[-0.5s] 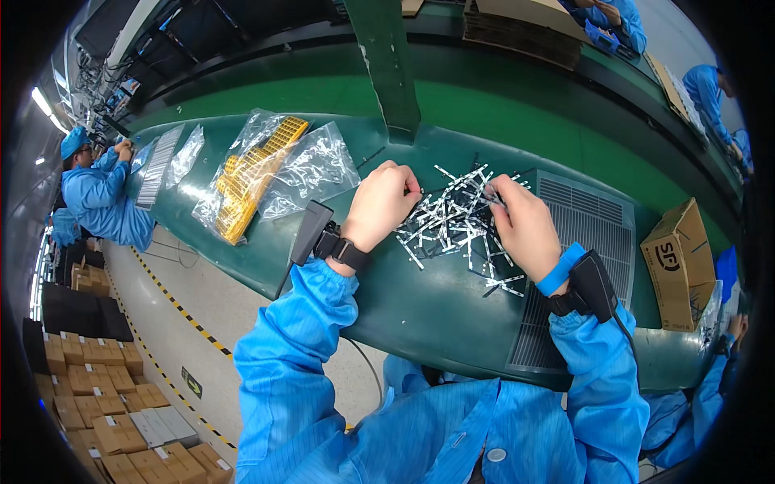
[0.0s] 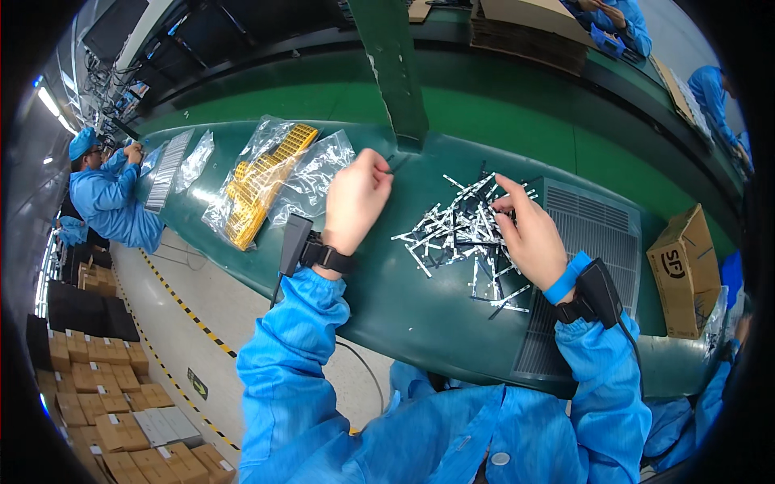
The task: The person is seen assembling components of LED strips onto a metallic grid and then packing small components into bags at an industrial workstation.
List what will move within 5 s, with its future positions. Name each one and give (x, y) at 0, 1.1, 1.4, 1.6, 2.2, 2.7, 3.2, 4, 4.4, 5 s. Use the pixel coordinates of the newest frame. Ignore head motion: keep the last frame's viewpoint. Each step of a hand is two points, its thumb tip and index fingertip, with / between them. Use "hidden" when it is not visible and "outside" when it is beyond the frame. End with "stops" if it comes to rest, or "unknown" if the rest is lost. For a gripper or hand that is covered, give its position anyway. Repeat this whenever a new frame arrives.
thin black strip: (397, 165) (396, 156) (430, 186) (429, 179) (423, 159) stops
gray striped grid sheet: (584, 269) (584, 269) (584, 269) (584, 269) (588, 294) (589, 297) (591, 301) (585, 337) (584, 336) (581, 327)
pile of white and black LED strips: (463, 230) (463, 230) (463, 230) (463, 230) (478, 225) (480, 213) stops
left hand: (386, 178)/(380, 169) (387, 169)/(383, 159) (414, 194)/(410, 185) (433, 191)/(428, 182) (475, 278)/(483, 209) (482, 217)/(486, 185) (542, 376)/(573, 312) (514, 396)/(551, 357) (513, 377)/(563, 347) (515, 378)/(553, 357)
right hand: (500, 217)/(502, 177) (495, 236)/(497, 205) (515, 239)/(517, 206) (556, 237)/(561, 203) (538, 340)/(567, 284) unknown

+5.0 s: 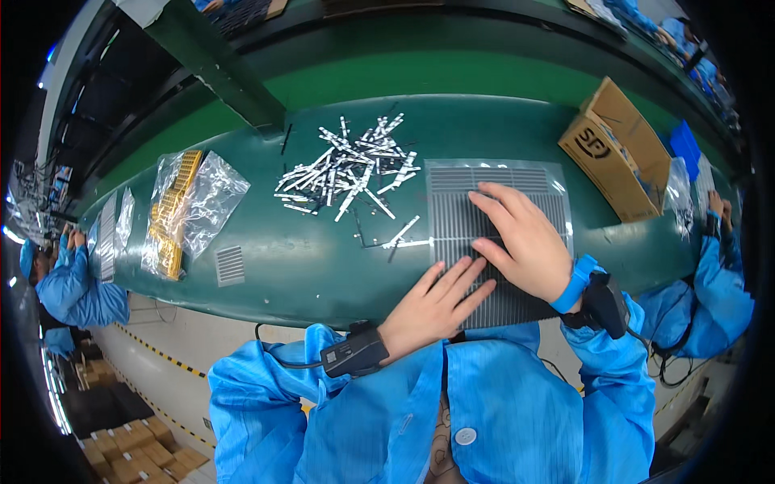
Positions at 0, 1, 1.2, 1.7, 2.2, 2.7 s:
gray striped grid sheet: (496, 240) (491, 201) stops
white and black LED strip: hidden (406, 189) (412, 183) (438, 184) (465, 178) (479, 205)
white and black LED strip: hidden (408, 176) (407, 178) (429, 175) (410, 165) (410, 165)
left hand: (458, 314)/(488, 280) (396, 193)/(387, 189) (398, 206)/(391, 203) (423, 201)/(419, 206) (420, 199)/(419, 174) (460, 219)/(456, 218)
right hand: (481, 245)/(479, 196) (450, 212)/(440, 195) (452, 183)/(447, 171) (438, 182)/(444, 185) (464, 178)/(467, 174) (478, 208)/(476, 200)

